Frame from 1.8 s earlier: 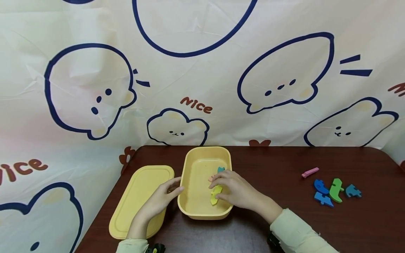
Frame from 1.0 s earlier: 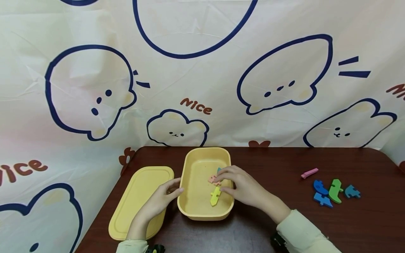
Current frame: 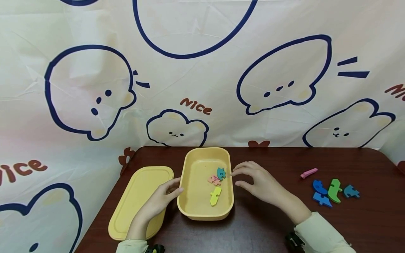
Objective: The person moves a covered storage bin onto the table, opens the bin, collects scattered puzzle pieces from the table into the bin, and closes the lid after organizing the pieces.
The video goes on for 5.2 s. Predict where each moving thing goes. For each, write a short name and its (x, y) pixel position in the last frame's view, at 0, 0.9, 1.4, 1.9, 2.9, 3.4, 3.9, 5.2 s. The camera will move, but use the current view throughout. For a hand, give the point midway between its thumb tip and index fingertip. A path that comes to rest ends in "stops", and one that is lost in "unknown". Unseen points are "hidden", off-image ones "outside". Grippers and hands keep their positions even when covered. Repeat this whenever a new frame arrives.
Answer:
right hand: (230, 180) (249, 176) (258, 175) (268, 174) (286, 173) (294, 172) (298, 173) (298, 177)

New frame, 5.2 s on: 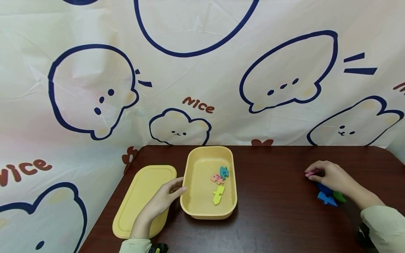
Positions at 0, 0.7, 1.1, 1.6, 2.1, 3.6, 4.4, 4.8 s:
pink crayon: (312, 172) (313, 173) (312, 172) (310, 171) (304, 170) (268, 172) (248, 173) (236, 176)
right hand: (303, 176) (305, 175) (305, 173) (304, 172) (298, 172) (264, 173) (242, 174) (231, 178)

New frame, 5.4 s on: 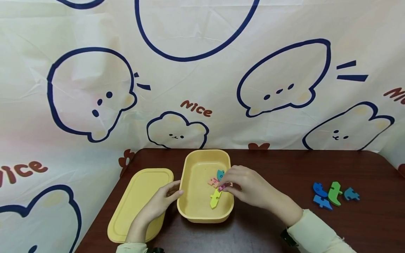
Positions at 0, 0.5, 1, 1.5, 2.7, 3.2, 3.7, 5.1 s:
pink crayon: (223, 187) (220, 193) (219, 200) (218, 204) (216, 211) stops
right hand: (217, 189) (214, 197) (214, 202) (212, 207) (212, 205) (216, 201) (221, 196) (243, 189)

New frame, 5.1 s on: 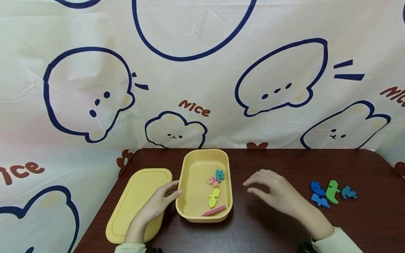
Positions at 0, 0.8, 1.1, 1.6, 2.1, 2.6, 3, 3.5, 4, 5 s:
right hand: (241, 189) (258, 188) (266, 189) (283, 188) (301, 189) (307, 195) (312, 199) (310, 200) (309, 202) (307, 202)

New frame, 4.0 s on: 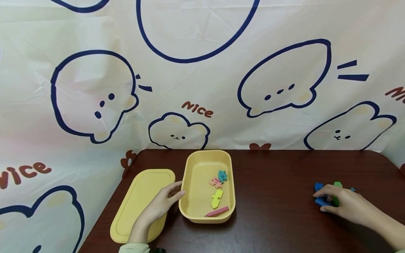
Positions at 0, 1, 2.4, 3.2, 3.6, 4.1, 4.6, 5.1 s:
blue pointed puzzle piece: (323, 202) (320, 201) (304, 202) (283, 196) (273, 193) (257, 187) (242, 183) (240, 182)
right hand: (312, 204) (311, 204) (293, 204) (273, 198) (263, 197) (248, 191) (235, 187) (231, 186)

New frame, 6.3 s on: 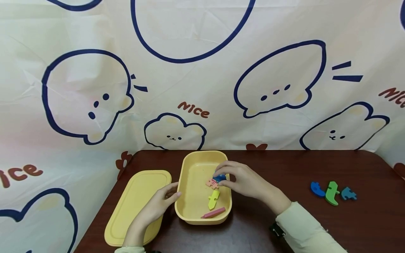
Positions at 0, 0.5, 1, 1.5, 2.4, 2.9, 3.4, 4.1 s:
blue pointed puzzle piece: (219, 179) (211, 179) (205, 182) (201, 184) (201, 187) (201, 185) (197, 197) (197, 197)
right hand: (212, 183) (203, 183) (197, 185) (193, 186) (193, 189) (193, 188) (195, 184) (202, 182)

